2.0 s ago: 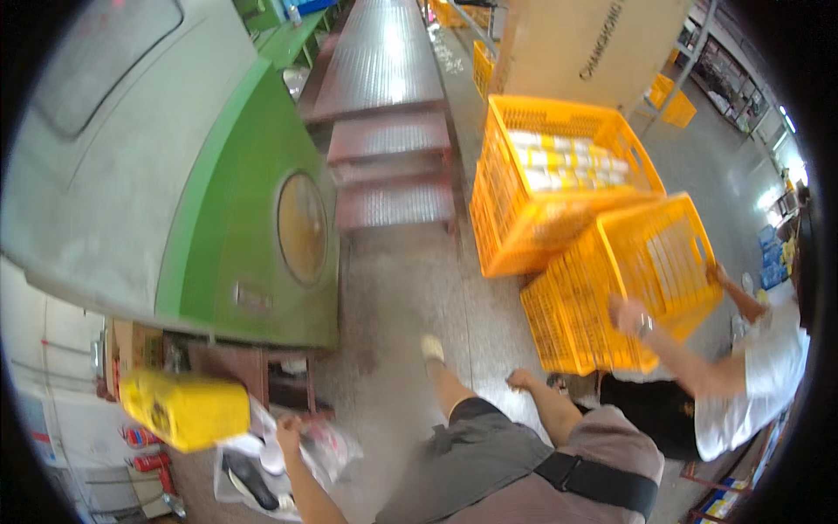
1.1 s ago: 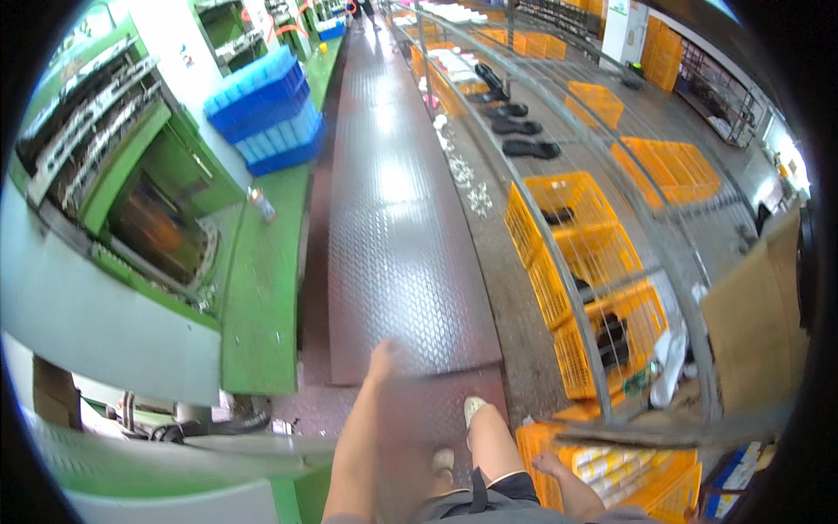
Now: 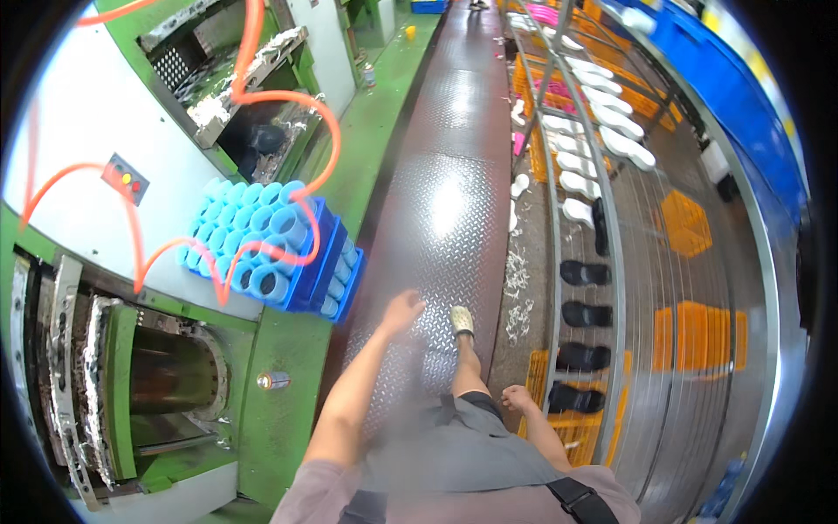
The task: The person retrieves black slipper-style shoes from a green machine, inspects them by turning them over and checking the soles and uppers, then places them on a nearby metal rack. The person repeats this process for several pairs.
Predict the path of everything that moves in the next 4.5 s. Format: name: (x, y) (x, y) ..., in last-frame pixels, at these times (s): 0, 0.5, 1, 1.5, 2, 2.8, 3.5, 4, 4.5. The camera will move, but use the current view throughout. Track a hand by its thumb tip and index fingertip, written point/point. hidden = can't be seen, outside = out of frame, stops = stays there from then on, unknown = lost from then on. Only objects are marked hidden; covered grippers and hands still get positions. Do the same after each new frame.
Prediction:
black slipper sole: hidden hidden (244, 170) (256, 163) (273, 171) (276, 139) (507, 188) (549, 177) (538, 191)
black slipper sole: (268, 139) (268, 139) (268, 139) (275, 135) (280, 136) (284, 123) (449, 180) (582, 259) (583, 268)
left hand: (420, 307)/(413, 296) (376, 237)/(374, 242) (273, 175)/(279, 178) (284, 167)/(286, 167) (308, 175)/(312, 180) (305, 143)/(301, 151) (502, 175)/(504, 179) (537, 163)/(537, 162) (518, 172)/(519, 174)
right hand: (503, 391)/(501, 394) (458, 198)/(460, 200) (328, 124)/(322, 121) (303, 128)/(298, 128) (318, 123)/(308, 122) (304, 115)/(295, 115) (416, 169)/(414, 173) (576, 270)/(579, 274) (545, 276)/(553, 281)

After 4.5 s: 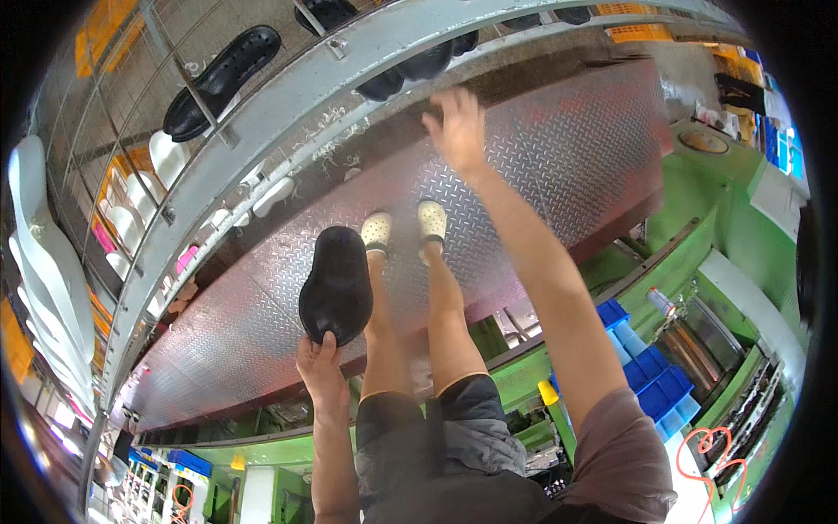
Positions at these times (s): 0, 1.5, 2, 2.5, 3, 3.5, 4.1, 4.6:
black slipper sole: (337, 286) (301, 117) (301, 117) (297, 116) (346, 209) (394, 477) outside outside
black slipper sole: (223, 83) hidden (223, 100) (230, 137) (309, 233) (351, 423) outside outside
left hand: (327, 332)/(316, 318) (188, 161)/(177, 153) (177, 130)/(182, 131) (196, 149)/(199, 138) (348, 285)/(333, 263) (402, 476)/(370, 461) outside outside/(351, 511)
right hand: (432, 119)/(438, 101) (441, 296)/(445, 289) (429, 293)/(432, 288) (311, 150)/(326, 144) (387, 276)/(396, 249) (512, 418)/(470, 327) outside outside

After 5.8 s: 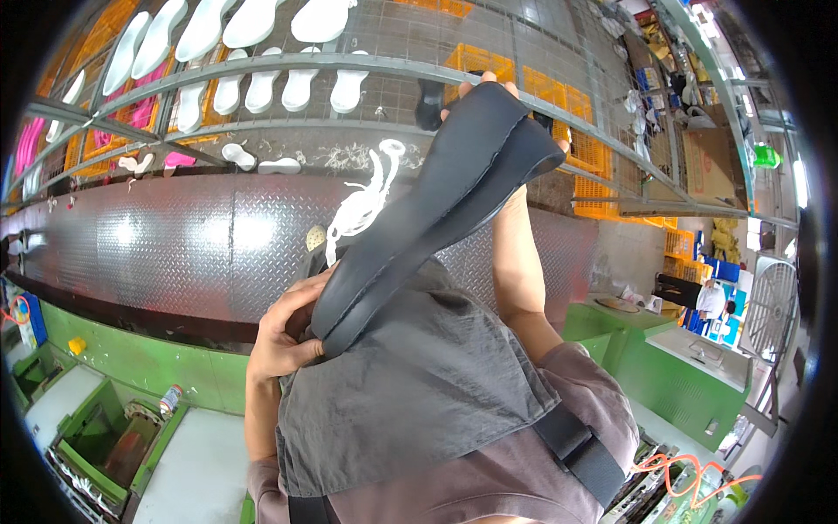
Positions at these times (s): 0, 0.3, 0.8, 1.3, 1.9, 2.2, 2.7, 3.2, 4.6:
black slipper sole: (458, 223) (450, 228) (359, 210) (324, 193) (325, 153) (336, 153) (316, 177) (334, 175) (337, 179)
black slipper sole: (422, 203) (409, 212) (291, 198) (250, 176) (258, 179) (260, 184) (247, 213) (247, 206) (261, 212)
left hand: (334, 352)/(324, 286) (327, 365)/(314, 295) (249, 240)/(280, 213) (252, 220)/(294, 195) (278, 200)/(251, 159) (285, 217)/(250, 167) (273, 248)/(277, 189) (298, 267)/(269, 185) (302, 267)/(294, 199)
right hand: (571, 154)/(500, 84) (565, 152)/(489, 83) (437, 67)/(340, 85) (348, 35)/(284, 74) (310, 203)/(322, 128) (296, 205)/(318, 134) (325, 204)/(321, 180) (328, 257)/(339, 247) (377, 256)/(379, 237)

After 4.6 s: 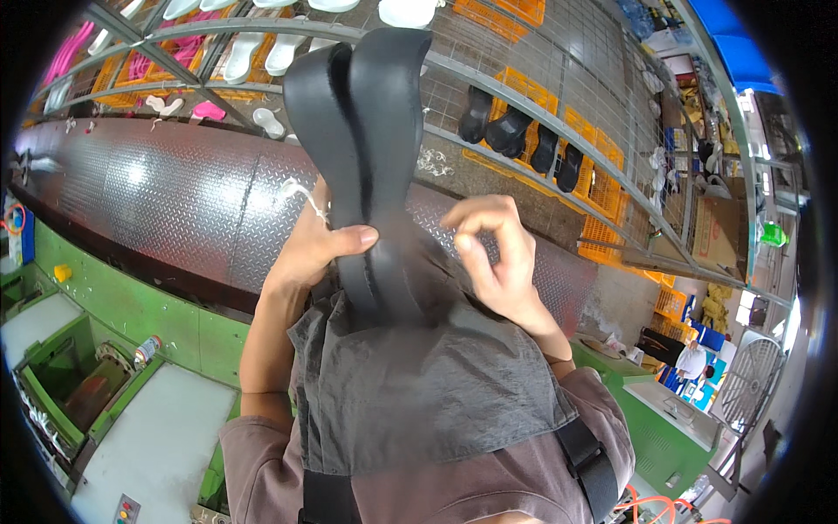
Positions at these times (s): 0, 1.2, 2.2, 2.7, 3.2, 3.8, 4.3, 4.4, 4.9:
black slipper sole: (393, 164) (352, 149) (384, 146) (446, 165) (508, 155) (579, 185) (603, 181) (603, 175) (603, 156)
black slipper sole: (335, 170) (300, 184) hidden hidden hidden (572, 151) (600, 146) (597, 145) (586, 117)
left hand: (375, 234)/(363, 168) (286, 163)/(337, 153) (339, 156)/(360, 150) (402, 184)/(409, 158) (472, 164)/(471, 144) (539, 185)/(536, 162) (551, 194)/(565, 167) (553, 187)/(564, 163) (536, 186)/(556, 141)
right hand: (448, 242)/(459, 224) (467, 211)/(427, 174) (422, 232)/(421, 207) (452, 260)/(454, 233) (498, 254)/(500, 226) (548, 227)/(591, 234) (557, 200)/(597, 228) (564, 203)/(606, 224) (565, 175)/(581, 184)

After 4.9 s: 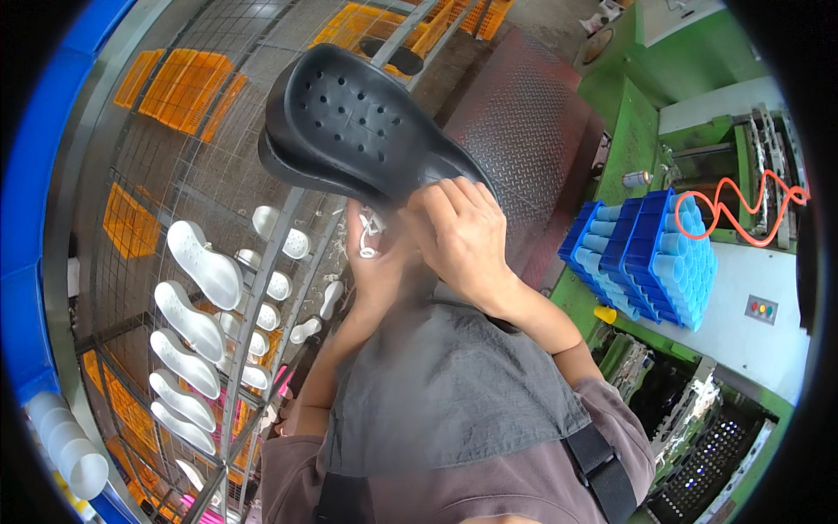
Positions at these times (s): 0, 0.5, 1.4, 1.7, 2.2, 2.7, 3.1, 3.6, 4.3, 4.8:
black slipper sole: (386, 144) (369, 144) (387, 167) (394, 163) (403, 175) (359, 211) (313, 195) stops
black slipper sole: (345, 131) (345, 131) (345, 131) (345, 131) (345, 131) (345, 131) (345, 131) (345, 128) (324, 158) (324, 158)
black slipper sole: (334, 181) (320, 185) (355, 197) (360, 190) (372, 191) (348, 228) (305, 204) (315, 205) hidden hidden
left hand: (418, 232)/(365, 182) (405, 226)/(358, 184) (389, 222)/(365, 187) (390, 212)/(370, 179) (407, 219)/(393, 203) (340, 251)/(334, 251) (326, 297)/(318, 289) (335, 313)/(334, 311) (332, 303)/(332, 301) (361, 245)/(359, 246)
right hand: (410, 218)/(424, 207) (411, 212)/(411, 204) (472, 217)/(471, 198) (491, 205)/(479, 180) (481, 224)/(482, 195) (394, 235)/(396, 207) (335, 212)/(343, 202) (353, 140)/(362, 139) (437, 295)/(441, 296) (468, 378)/(464, 379)

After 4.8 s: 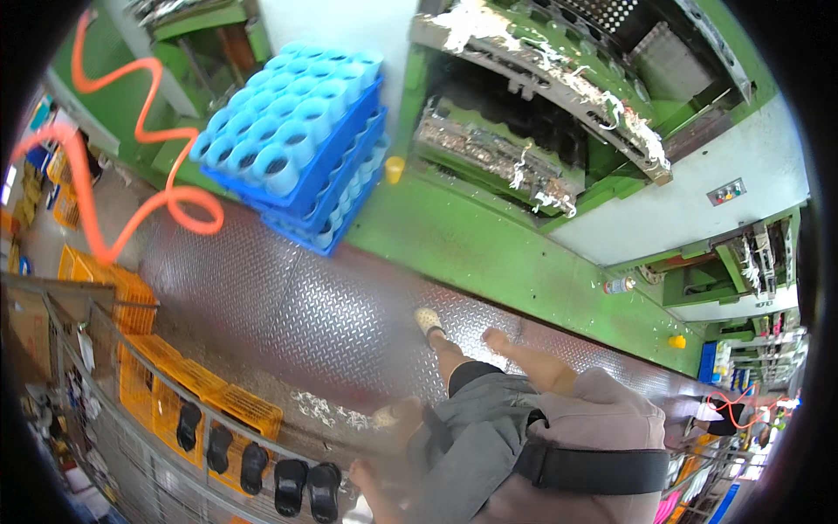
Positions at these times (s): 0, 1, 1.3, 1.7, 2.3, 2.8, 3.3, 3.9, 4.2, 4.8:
black slipper sole: hidden (493, 165) (354, 335) (281, 423) (291, 487) hidden hidden hidden hidden hidden
left hand: (356, 458)/(358, 459) (401, 304)/(404, 304) (373, 354)/(381, 348) (304, 426)/(305, 422) (275, 462)/(271, 469) (359, 365)/(355, 362) (431, 301)/(428, 301) (434, 313)/(431, 314) (446, 303)/(442, 303) (438, 345)/(434, 345)
right hand: (483, 337)/(485, 337) (532, 184)/(524, 194) (409, 320)/(402, 311) (317, 414)/(299, 398) (461, 359)/(470, 345) (489, 320)/(490, 309) (498, 77)/(501, 66) (511, 137)/(514, 114) (521, 90)/(525, 77) (523, 86)/(528, 76)

